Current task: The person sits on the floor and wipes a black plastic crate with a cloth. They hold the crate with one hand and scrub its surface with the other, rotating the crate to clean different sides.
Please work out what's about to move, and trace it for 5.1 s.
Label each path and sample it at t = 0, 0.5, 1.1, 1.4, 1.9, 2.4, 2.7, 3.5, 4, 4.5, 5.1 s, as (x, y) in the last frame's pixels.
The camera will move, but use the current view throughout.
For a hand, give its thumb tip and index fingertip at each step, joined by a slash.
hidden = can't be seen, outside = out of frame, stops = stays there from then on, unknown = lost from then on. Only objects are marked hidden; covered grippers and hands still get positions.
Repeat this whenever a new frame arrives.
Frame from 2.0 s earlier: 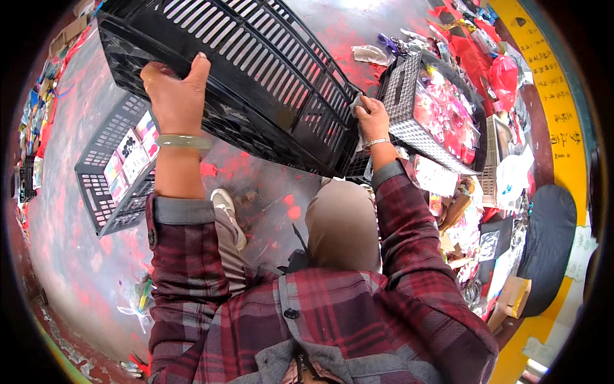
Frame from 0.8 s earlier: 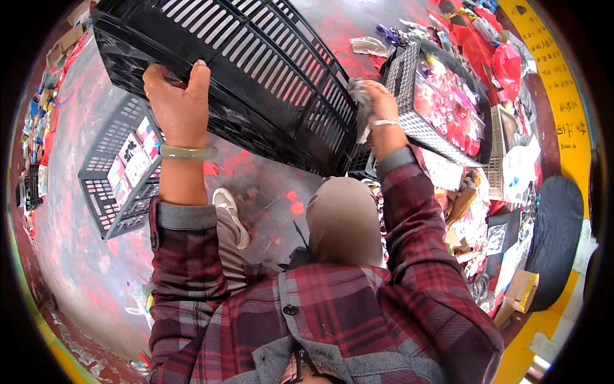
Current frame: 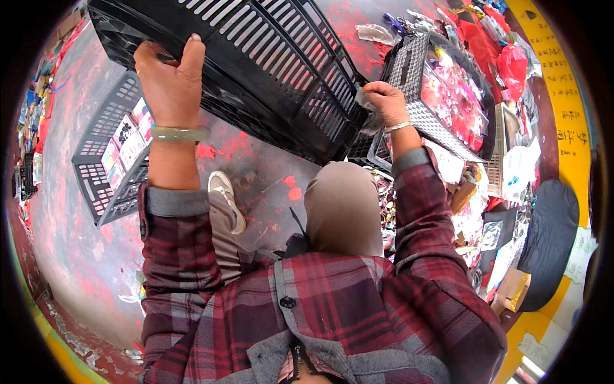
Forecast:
black plastic crate: (240, 62) (238, 61) (230, 48) (219, 37) (213, 23) (204, 24) (183, 36) (196, 42) (197, 42) (204, 45) (215, 44)
grey cleaning cloth: (366, 102) (350, 135) outside (304, 24) (328, 50) hidden outside outside outside outside outside
left hand: (201, 39)/(164, 44) (200, 39)/(159, 48) (203, 45)/(165, 47) (210, 44)/(168, 45) (214, 51)/(173, 49) (232, 52)/(186, 41) (224, 55)/(179, 47) (247, 50)/(200, 40) (251, 52)/(203, 42) (262, 48)/(214, 36) (292, 53)/(261, 25)
right hand: (369, 94)/(367, 88) (349, 131)/(343, 126) outside (313, 25)/(309, 5) (338, 58)/(329, 39) unknown

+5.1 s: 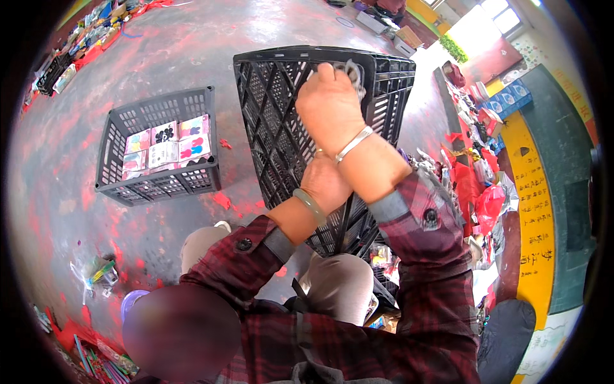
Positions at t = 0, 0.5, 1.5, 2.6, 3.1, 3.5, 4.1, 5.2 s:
black plastic crate: (321, 139) (319, 135) (302, 157) (309, 153) (324, 154) (336, 151) (347, 154) (347, 158)
grey cleaning cloth: (351, 77) (372, 136) (375, 156) (359, 127) (370, 130) (369, 134) (407, 140) (406, 170)
left hand: (364, 174)/(353, 147) (365, 175)/(349, 152) (291, 111)/(280, 91) (326, 122)/(322, 95) (331, 130)/(327, 102) (325, 128)/(321, 101) (333, 133)/(330, 108) (327, 133)/(325, 108)
right hand: (314, 102)/(314, 93) (370, 119)/(386, 106) (382, 112)/(391, 85) (366, 126)/(368, 110) (382, 127)/(383, 122) (379, 139)/(380, 131) (412, 144)/(423, 135) (413, 170)/(410, 161)

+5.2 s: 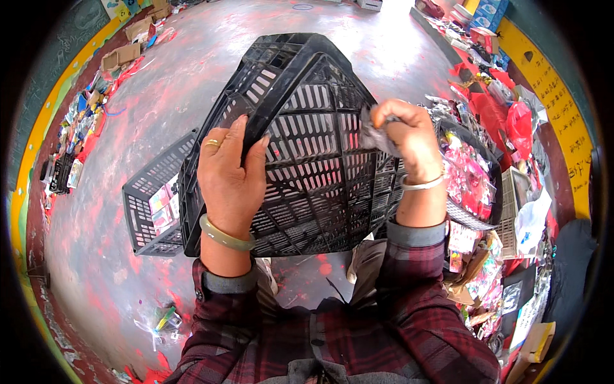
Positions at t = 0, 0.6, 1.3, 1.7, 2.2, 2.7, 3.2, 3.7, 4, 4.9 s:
black plastic crate: (293, 154) (293, 151) (291, 154) (290, 152) (270, 155) (265, 160) (274, 160) (278, 154) (287, 148) (273, 158)
grey cleaning cloth: (378, 132) (338, 129) (383, 133) (343, 117) (344, 106) (310, 125) (290, 134) (286, 157) (309, 166) (278, 185)
left hand: (260, 140)/(245, 120) (252, 131)/(236, 115) (261, 136)/(246, 116) (255, 130)/(239, 114) (250, 130)/(234, 114) (232, 131)/(231, 122) (230, 125)/(245, 123) (238, 127)/(247, 123) (234, 125)/(234, 113) (229, 129)/(226, 112)
right hand: (388, 128)/(376, 122) (345, 135)/(343, 120) (393, 121)/(391, 110) (351, 126)/(346, 110) (356, 115)/(357, 101) (306, 150)/(296, 139) (282, 166)/(271, 150) (276, 190)/(269, 181) (283, 209)/(274, 207) (295, 191)/(282, 176)

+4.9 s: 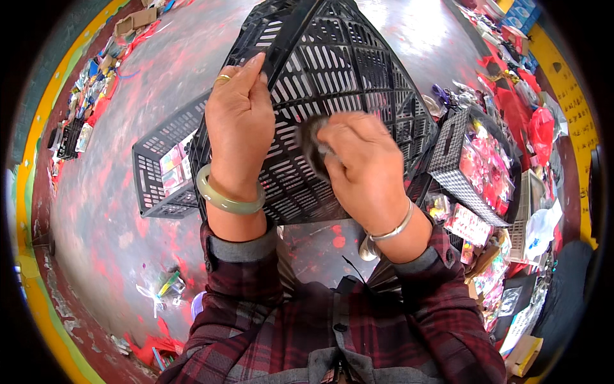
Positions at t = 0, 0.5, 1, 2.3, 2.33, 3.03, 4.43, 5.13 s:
black plastic crate: (312, 113) (324, 110) (329, 114) (334, 119) (333, 120) (334, 114) (339, 107) (341, 120)
grey cleaning cloth: (316, 144) (342, 109) (360, 97) (386, 98) (383, 101) (410, 105) (412, 86) (396, 87)
left hand: (264, 76)/(261, 58) (263, 85)/(248, 60) (262, 84)/(249, 59) (247, 82)/(235, 62) (246, 82)/(235, 62) (252, 83)/(242, 60) (271, 85)/(261, 58) (252, 84)/(242, 62)
right hand: (334, 152)/(323, 133) (374, 110)/(367, 100) (367, 110)/(360, 86) (384, 111)/(390, 100) (383, 112)/(389, 101) (412, 108)/(411, 103) (417, 91)/(419, 85) (403, 93)/(402, 88)

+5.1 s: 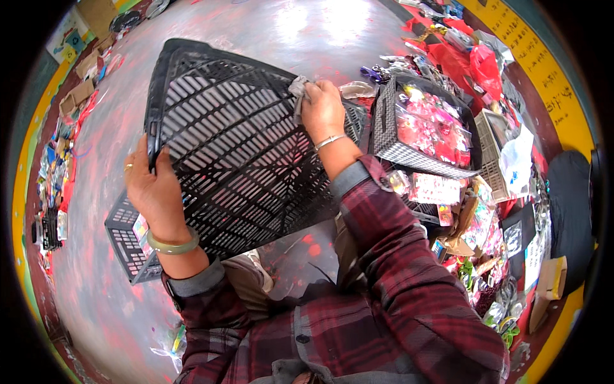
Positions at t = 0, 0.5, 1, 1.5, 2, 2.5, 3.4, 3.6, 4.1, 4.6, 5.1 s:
black plastic crate: (245, 149) (243, 154) (239, 151) (241, 153) (239, 153) (237, 150) (241, 157) (238, 155) (234, 154) (232, 147) (233, 148)
grey cleaning cloth: (299, 92) (360, 110) (341, 101) (355, 106) (312, 90) (269, 79) (348, 127) (338, 117) (336, 107) (335, 106) (333, 112)
left hand: (160, 150)/(147, 135) (142, 165)/(130, 151) (138, 161)/(124, 150) (138, 161)/(126, 148) (137, 164)/(124, 152) (144, 160)/(130, 148) (143, 160)/(130, 151) (144, 158)/(132, 150) (142, 160)/(129, 151) (147, 155)/(134, 144) (144, 161)/(130, 151)
right hand: (308, 95)/(306, 90) (366, 110)/(363, 105) (343, 100)/(336, 95) (356, 106)/(355, 103) (310, 88)/(307, 86) (275, 82)/(265, 74) (352, 119)/(351, 115) (338, 106)/(338, 101) (334, 98)/(338, 93) (333, 101)/(339, 95) (332, 105)/(338, 102)

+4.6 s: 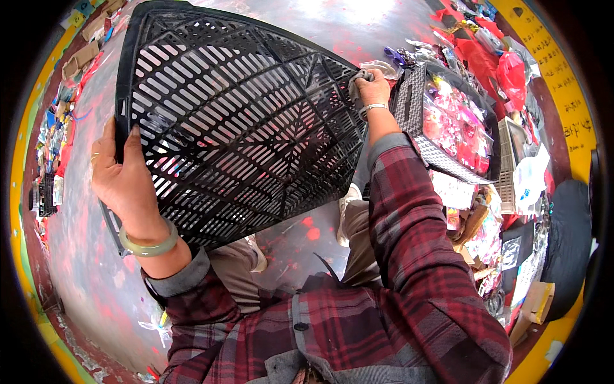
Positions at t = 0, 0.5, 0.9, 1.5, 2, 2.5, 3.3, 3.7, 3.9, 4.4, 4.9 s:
black plastic crate: (238, 120) (239, 121) (244, 124) (244, 126) (245, 123) (244, 125) (240, 131) (249, 127) (242, 134) (243, 135) (246, 128)
grey cleaning cloth: (358, 84) (354, 90) (377, 112) (358, 101) (358, 105) (350, 123) (344, 122) (383, 144) (374, 158) (351, 130) (365, 140)
left hand: (134, 128)/(118, 115) (130, 134)/(116, 123) (128, 134)/(114, 125) (123, 138)/(109, 128) (120, 135)/(106, 125) (127, 133)/(111, 126) (126, 135)/(110, 128) (127, 131)/(110, 125) (125, 134)/(111, 128) (124, 137)/(108, 128) (123, 130)/(109, 122)
right hand: (357, 79)/(364, 73) (354, 83)/(361, 80) (382, 105)/(385, 100) (358, 94)/(363, 87) (358, 101)/(366, 95) (352, 116)/(355, 110) (346, 115)/(351, 108) (378, 137)/(380, 130) (377, 150)/(378, 145) (350, 124)/(355, 117) (370, 132)/(372, 129)

